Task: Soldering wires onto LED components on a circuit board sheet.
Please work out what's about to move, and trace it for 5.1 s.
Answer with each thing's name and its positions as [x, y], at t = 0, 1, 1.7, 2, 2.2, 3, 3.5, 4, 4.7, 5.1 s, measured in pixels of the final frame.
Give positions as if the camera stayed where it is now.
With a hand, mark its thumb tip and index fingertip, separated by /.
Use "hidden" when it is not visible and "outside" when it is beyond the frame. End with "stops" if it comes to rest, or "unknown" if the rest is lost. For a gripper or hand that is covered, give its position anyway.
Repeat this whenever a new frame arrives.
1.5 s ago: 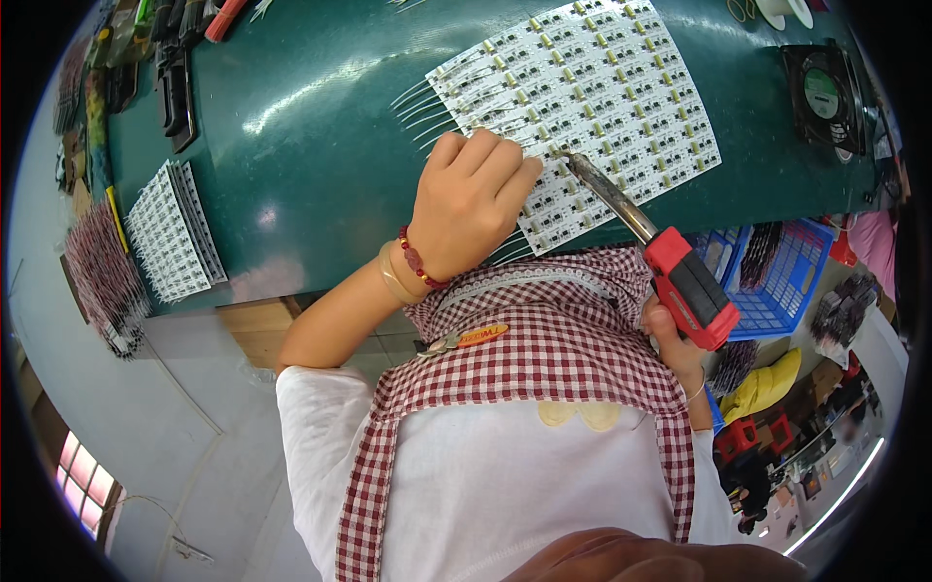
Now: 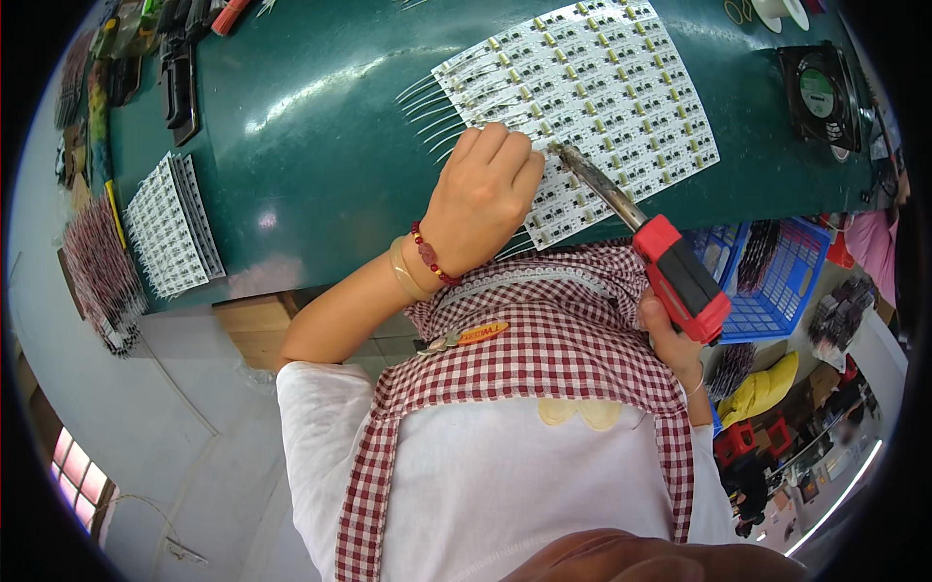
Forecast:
red and black soldering gun: [667, 262] [667, 270] [680, 273] [672, 278] [669, 276] [663, 276] [675, 281] [665, 281] [673, 282] [704, 274]
left hand: [523, 175]/[539, 159] [522, 177]/[539, 161] [525, 179]/[530, 163] [526, 188]/[548, 173] [519, 183]/[540, 169] [523, 189]/[535, 174] stops
right hand: [632, 306]/[640, 287] [634, 310]/[642, 294] [642, 310]/[646, 300] [636, 316]/[642, 305] [632, 318]/[639, 304] [631, 316]/[639, 298] [638, 319]/[644, 303] [631, 320]/[638, 307] [634, 322]/[641, 307] [676, 309]/[668, 275]

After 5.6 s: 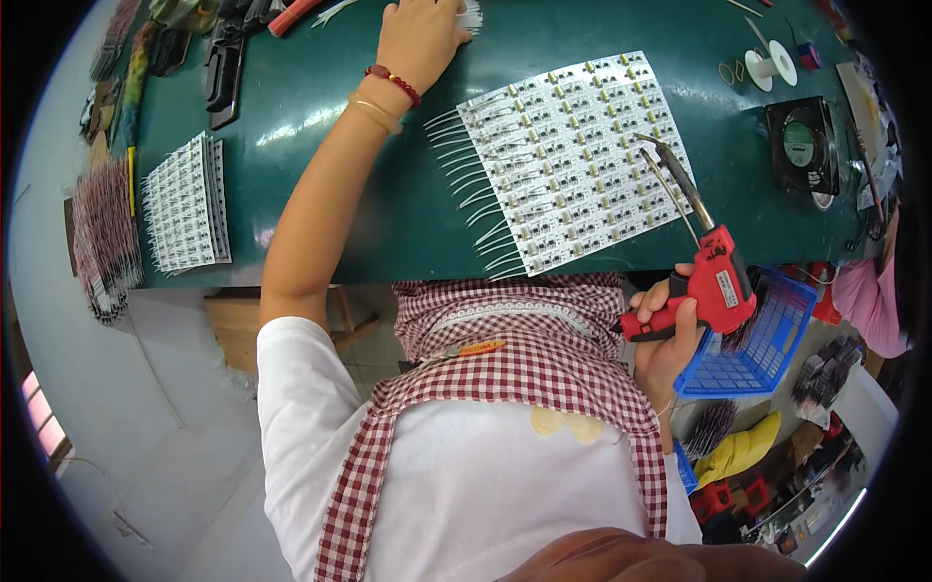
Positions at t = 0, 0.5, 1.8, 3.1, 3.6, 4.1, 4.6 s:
red and black soldering gun: [718, 272] [733, 260] [695, 260] [651, 311] [646, 311] [646, 310] [655, 312]
small bunch of thin white wires: hidden [474, 35] [535, 201] [539, 195] stops
left hand: [467, 23]/[458, 11] [467, 36]/[460, 31] [512, 200]/[527, 190] [515, 213]/[540, 193] stops
right hand: [696, 297]/[683, 265] [712, 284]/[697, 249] [675, 290]/[655, 254] [617, 348]/[618, 334] [612, 348]/[617, 332] [616, 347]/[619, 332] [620, 352]/[621, 336]

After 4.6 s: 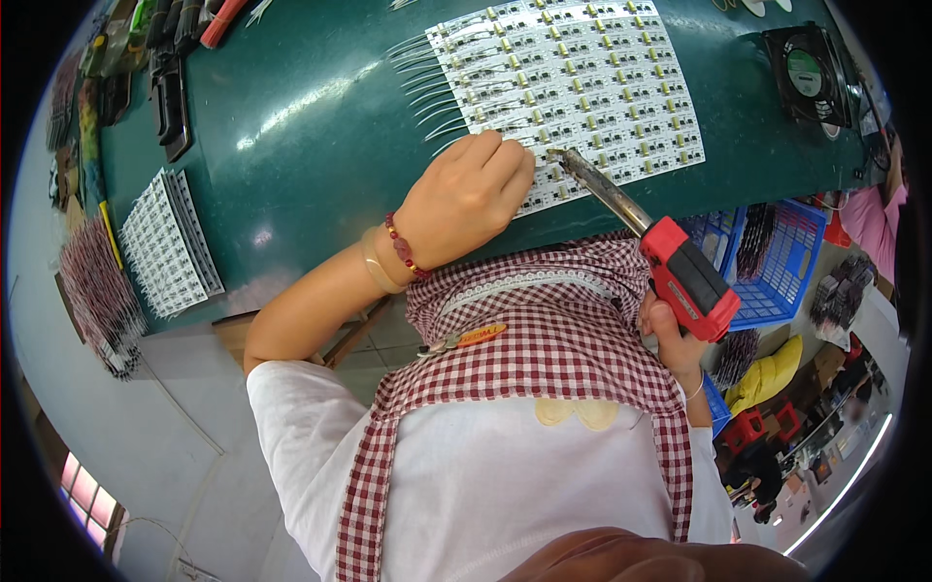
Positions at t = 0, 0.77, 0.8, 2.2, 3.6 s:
red and black soldering gun: [674, 262] [678, 267] [677, 267] [616, 181] [865, 245]
small bunch of thin white wires: [537, 157] [539, 160] [539, 160] hidden [444, 209]
left hand: [512, 181]/[530, 158] [513, 183]/[530, 160] [512, 183]/[530, 160] [576, 214]/[566, 198] [448, 206]/[449, 209]
right hand: [642, 309]/[641, 292] [642, 313]/[642, 296] [642, 314]/[641, 297] [596, 234]/[629, 181] [860, 236]/[849, 220]

